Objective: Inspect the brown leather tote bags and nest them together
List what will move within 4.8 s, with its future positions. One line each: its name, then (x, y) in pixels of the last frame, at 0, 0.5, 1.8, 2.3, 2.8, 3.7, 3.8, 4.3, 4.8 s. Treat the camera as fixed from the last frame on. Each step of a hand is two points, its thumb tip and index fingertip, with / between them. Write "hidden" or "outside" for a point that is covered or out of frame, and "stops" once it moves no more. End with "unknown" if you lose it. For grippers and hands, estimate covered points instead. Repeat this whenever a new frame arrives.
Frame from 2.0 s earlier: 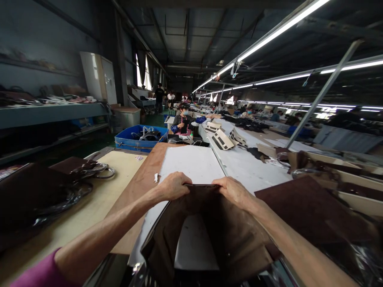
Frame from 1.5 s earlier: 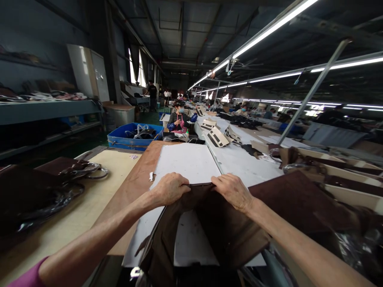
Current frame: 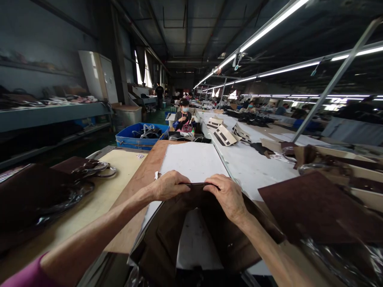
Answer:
brown leather tote bag with plastic-wrapped handles: (203, 230) (200, 231) (201, 228) (200, 231) (217, 230) (225, 242) (225, 241) (218, 238) (226, 241)
left hand: (189, 189)/(185, 196) (188, 188)/(184, 195) (192, 186)/(184, 192) (192, 184)/(185, 191) (199, 185)/(192, 187) (210, 197)/(205, 192) (209, 192)/(204, 191) (210, 187)/(207, 189) (218, 189)/(214, 185)
right hand: (205, 187)/(204, 185) (199, 186)/(200, 184) (210, 183)/(207, 185) (206, 179)/(203, 181) (213, 184)/(217, 190) (217, 188)/(220, 194) (217, 186)/(221, 193) (218, 182)/(218, 189) (221, 182)/(218, 186)

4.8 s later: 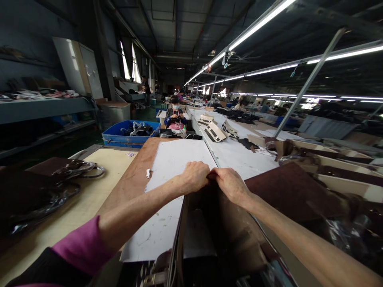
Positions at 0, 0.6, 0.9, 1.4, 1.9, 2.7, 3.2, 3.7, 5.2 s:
brown leather tote bag with plastic-wrapped handles: (215, 227) (214, 230) (217, 230) (215, 230) (219, 222) stops
left hand: (208, 182)/(205, 178) (203, 181)/(203, 182) (204, 182)/(205, 184) (213, 178)/(204, 185) stops
right hand: (211, 175)/(209, 179) (211, 174)/(208, 179) (213, 179)/(211, 180) (219, 187)/(219, 185) (210, 210)/(208, 221) (213, 181)/(214, 192) (215, 184)/(212, 192) stops

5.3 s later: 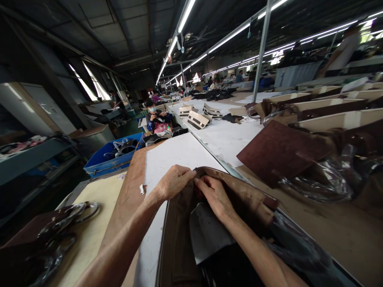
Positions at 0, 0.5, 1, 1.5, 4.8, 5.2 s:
brown leather tote bag with plastic-wrapped handles: (212, 219) (213, 220) (213, 222) (214, 223) (251, 244) (223, 271)
right hand: (197, 179)/(199, 190) (197, 180)/(199, 189) (198, 180)/(199, 189) (196, 181)/(197, 188) outside (157, 226)/(152, 235)

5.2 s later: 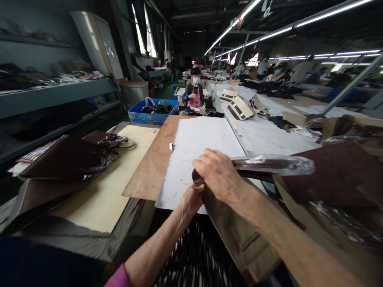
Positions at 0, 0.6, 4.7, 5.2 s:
brown leather tote bag with plastic-wrapped handles: (242, 223) (225, 213) (114, 129) (114, 129)
brown leather tote bag with plastic-wrapped handles: (335, 175) (335, 175) (224, 178) (224, 172)
left hand: (207, 181)/(211, 195) (203, 201)/(204, 200) (237, 193)/(215, 165) unknown
right hand: (202, 171)/(197, 174) (231, 161)/(226, 163) unknown

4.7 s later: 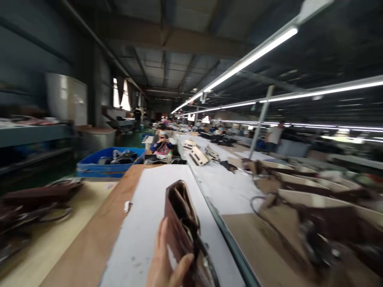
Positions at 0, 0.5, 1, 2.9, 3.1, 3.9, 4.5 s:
brown leather tote bag with plastic-wrapped handles: (186, 235) (185, 227) (184, 219) (175, 237) (174, 239) (189, 237) (193, 241)

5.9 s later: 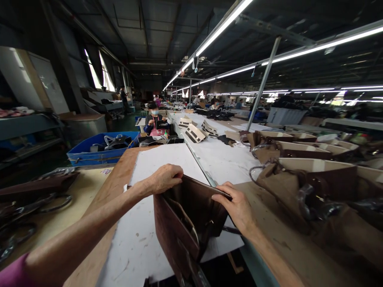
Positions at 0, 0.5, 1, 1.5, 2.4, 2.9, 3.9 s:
left hand: (179, 180)/(179, 182) (179, 179)/(178, 182) (178, 177)/(178, 180) (178, 177)/(179, 180) (169, 188)/(174, 176) (172, 188)/(174, 178) (165, 180)/(164, 185)
right hand: (213, 194)/(214, 195) (215, 191)/(214, 194) (215, 190)/(214, 193) (200, 182)/(202, 189) (189, 181)/(194, 185) (183, 177)/(183, 178) (181, 176)/(183, 179)

